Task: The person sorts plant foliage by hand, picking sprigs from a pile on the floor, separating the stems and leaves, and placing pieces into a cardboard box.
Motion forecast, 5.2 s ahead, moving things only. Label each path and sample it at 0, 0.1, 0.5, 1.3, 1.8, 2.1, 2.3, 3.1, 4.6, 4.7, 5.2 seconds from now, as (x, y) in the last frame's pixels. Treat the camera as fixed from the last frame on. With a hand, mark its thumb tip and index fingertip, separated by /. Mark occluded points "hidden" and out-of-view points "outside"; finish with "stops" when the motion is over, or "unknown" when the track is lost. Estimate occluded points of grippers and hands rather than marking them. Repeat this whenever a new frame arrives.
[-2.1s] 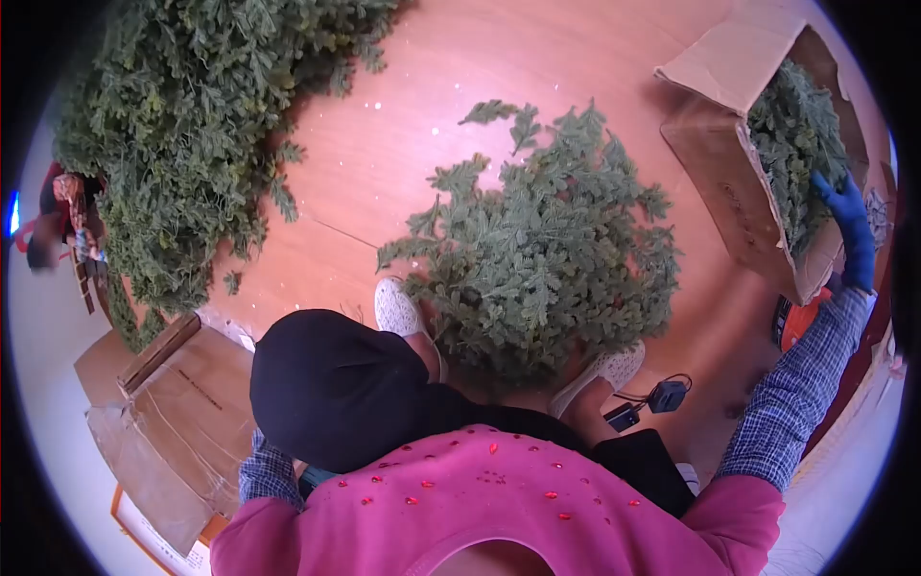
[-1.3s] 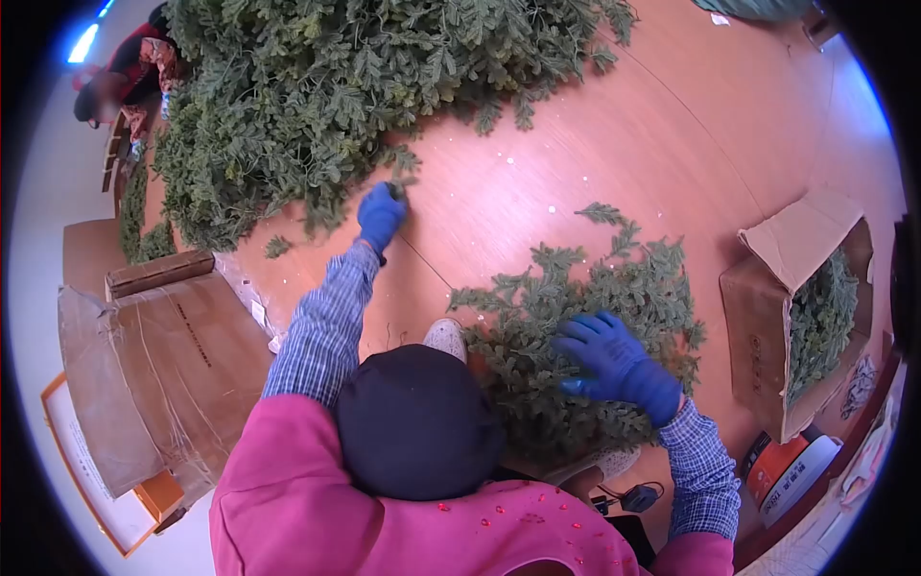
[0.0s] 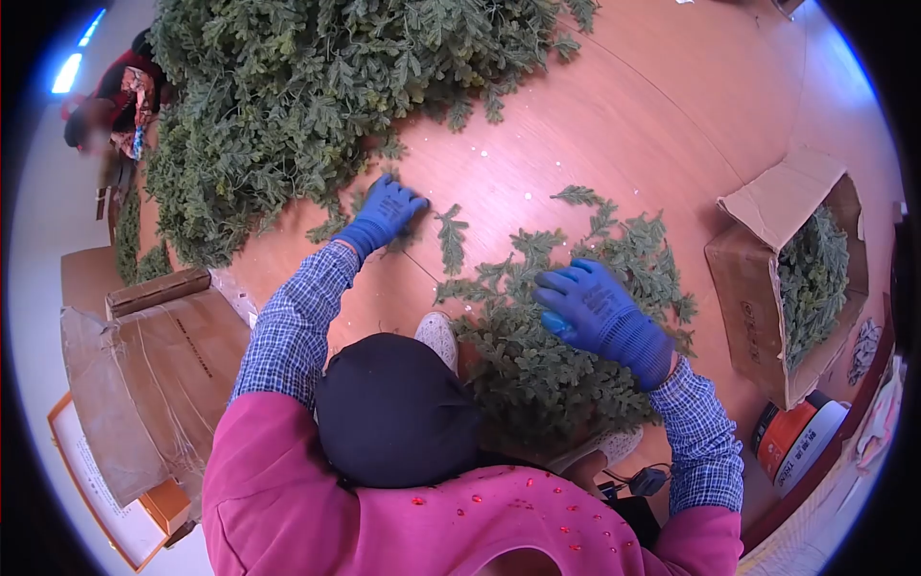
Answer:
green sprig with thin stem: (448, 235) (430, 224) (413, 164) (475, 221) (459, 196) (509, 184) (551, 196) (542, 200) (601, 224) (611, 212) (381, 215)
small green leaf piece: hidden hidden hidden hidden hidden hidden hidden hidden (714, 124) (527, 68) (474, 129)
left hand: (409, 221)/(423, 200) (401, 220)/(402, 208) (393, 177)/(388, 179) (458, 200)/(474, 181) (389, 169)/(401, 144) (432, 207)/(472, 146) (496, 180)/(509, 160) (544, 132)/(534, 150) (601, 127)/(616, 158) (603, 123)/(624, 152) (375, 184)/(400, 191)
right hand: (548, 317)/(545, 292) (546, 318)/(543, 292) (553, 291)/(549, 267) (541, 180)/(536, 183) (508, 184)/(498, 168) (524, 160)/(497, 152) (518, 141)/(508, 134) (559, 227)/(539, 202) (757, 241)/(785, 168) (627, 246)/(620, 164) (678, 323)/(667, 296)

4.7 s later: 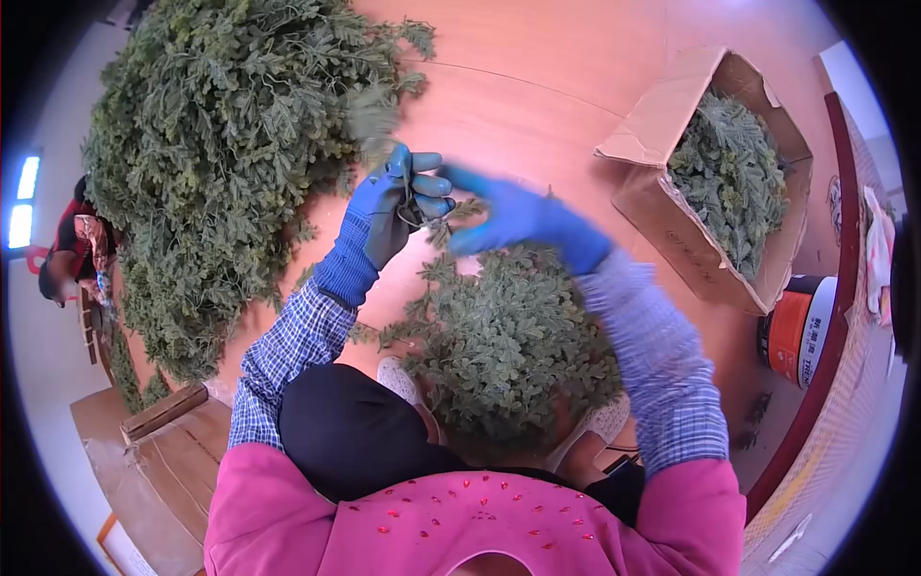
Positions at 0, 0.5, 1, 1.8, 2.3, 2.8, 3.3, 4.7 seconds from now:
green sprig with thin stem: (439, 219) (298, 293) hidden hidden hidden hidden hidden hidden
branched green sprig: (298, 297) (298, 297) (298, 297) (298, 297) (265, 282) (291, 220) (364, 195) (350, 216)
small green leaf piece: (371, 122) (354, 192) (354, 192) (712, 77) hidden hidden hidden hidden
left hand: (397, 152)/(436, 163) (285, 269)/(308, 267) (333, 476)/(338, 478) (328, 479)/(312, 483) (307, 306)/(301, 308) (281, 255)/(276, 254) (312, 203)/(318, 184) (329, 204)/(335, 184)
right hand: (453, 243)/(436, 174) (532, 287)/(518, 267) (385, 262)/(377, 203) (711, 96)/(734, 91) (441, 177)/(419, 146) (343, 226)/(324, 162) (417, 207)/(419, 197) (358, 278)/(354, 272)

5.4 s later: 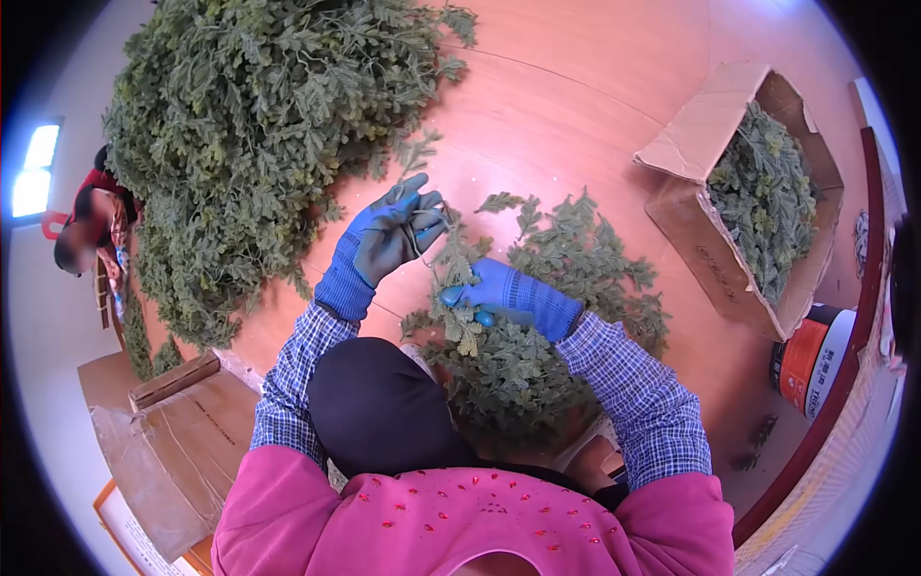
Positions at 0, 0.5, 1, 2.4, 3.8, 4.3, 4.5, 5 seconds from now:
branched green sprig: (456, 266) (369, 164) (495, 237) hidden hidden hidden hidden hidden
low stool with tan seat: hidden hidden hidden outside hidden hidden (485, 481) (481, 433)
small pile of green leaves: (544, 324) (544, 324) (544, 324) (544, 324) (544, 324) (537, 280) (540, 270) (543, 273)
left hand: (401, 197)/(420, 178) (345, 188)/(354, 176) (471, 246)/(484, 235) (310, 532)/(306, 527) (407, 426)/(400, 410) (402, 532)/(399, 528) (437, 497)/(435, 494) (436, 456)/(435, 455)
right hand: (443, 294)/(447, 297) (731, 206)/(736, 192) (496, 271)/(477, 169) (502, 398)/(479, 392) (501, 428)/(497, 424) (527, 395)/(518, 391) stops

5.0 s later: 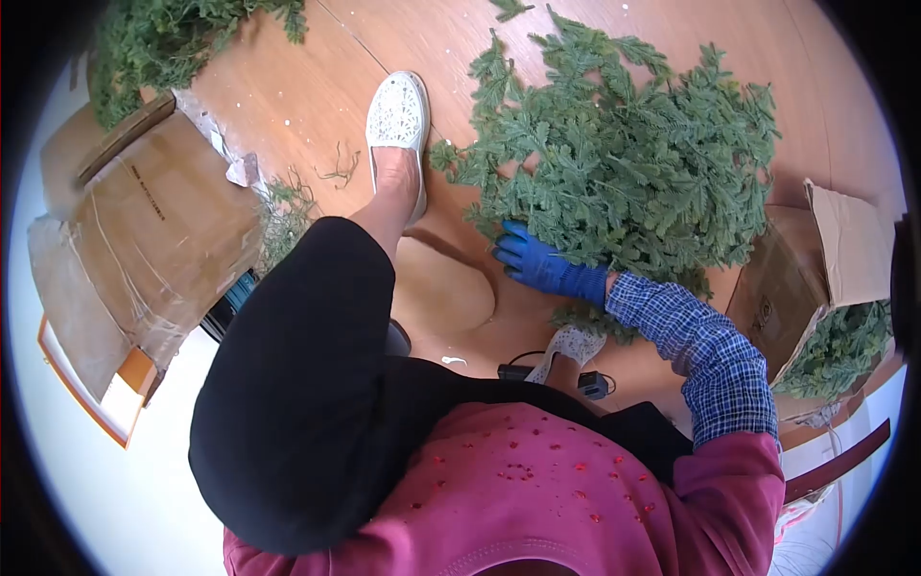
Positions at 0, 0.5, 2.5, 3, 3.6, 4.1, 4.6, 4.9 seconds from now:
low stool with tan seat: (439, 288) (444, 284) (411, 264) stops
small pile of green leaves: (622, 166) (622, 168) (624, 172) (644, 202) stops
leafy green sprig: hidden hidden hidden hidden hidden outside (415, 168) (506, 210)
left hand: (377, 299)/(377, 294) (366, 264)/(366, 260) unknown
right hand: (515, 271)/(505, 261) (511, 268)/(502, 258) (466, 206)/(463, 181) (468, 67)/(486, 15) (429, 32)/(444, 5) outside (555, 171)/(520, 25) (643, 269)/(638, 109)

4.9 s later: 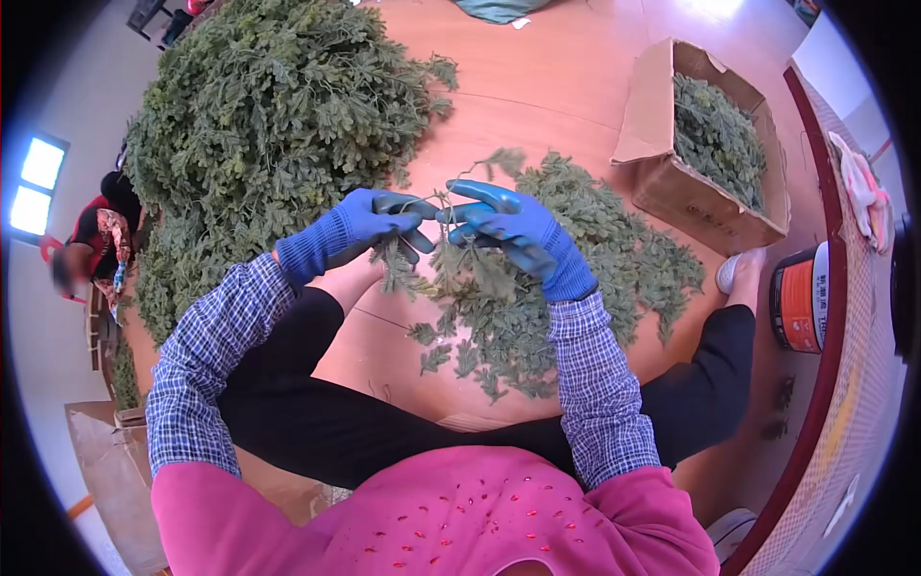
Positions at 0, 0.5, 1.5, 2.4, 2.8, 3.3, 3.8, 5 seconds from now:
leafy green sprig: (453, 252) (452, 292) (468, 293) (452, 266) (442, 263) (754, 88) hidden hidden
left hand: (419, 217)/(435, 211) (432, 248)/(441, 224) (436, 240)/(464, 233) (441, 210)/(452, 203) (431, 207)/(441, 212) (438, 188)/(449, 202) (475, 209)/(491, 219) (181, 152)/(204, 135)
right hand: (489, 211)/(460, 193) (460, 245)/(441, 245) (509, 217)/(502, 201) (445, 265)/(444, 260) (439, 270)/(428, 275) (743, 90)/(754, 91) (709, 210)/(721, 203) (510, 202)/(528, 189)

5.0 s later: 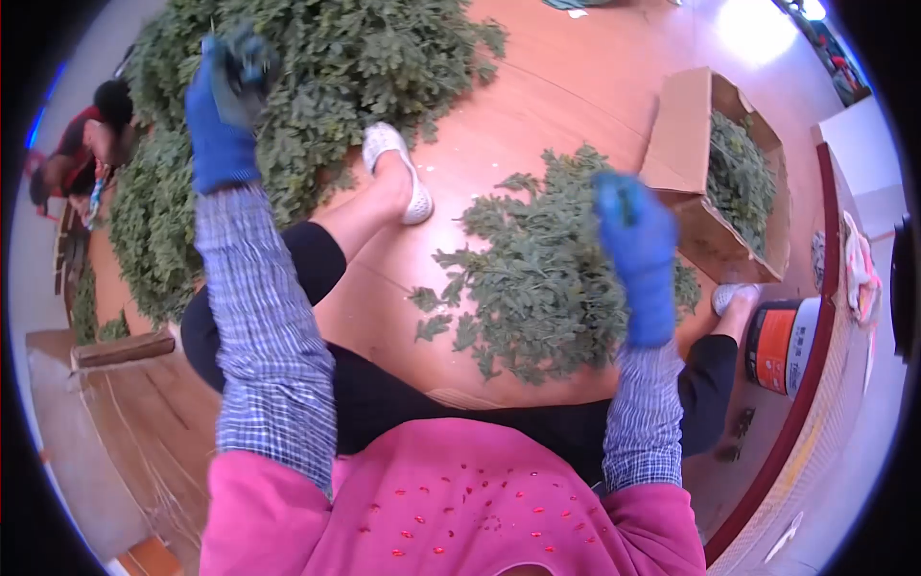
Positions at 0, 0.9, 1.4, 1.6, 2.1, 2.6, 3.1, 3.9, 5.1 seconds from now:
leafy green sprig: hidden hidden hidden (394, 41) (429, 108) (515, 196) (529, 239) (528, 234) (777, 176)
left hand: (214, 40)/(245, 28) (290, 84)/(273, 73) (314, 60)/(317, 51) (292, 80)/(293, 70) (268, 120)/(265, 97) (485, 156)/(523, 115) (529, 189)/(504, 212) (537, 153)/(538, 175) (507, 138)/(510, 155)
right hand: (588, 192)/(601, 183) (519, 207)/(520, 179) (446, 113)/(447, 88) (377, 27)/(410, 9) (429, 85)/(424, 89) (521, 171)/(487, 169) (599, 204)/(574, 195) (554, 236)/(555, 224) (765, 166)/(775, 162)

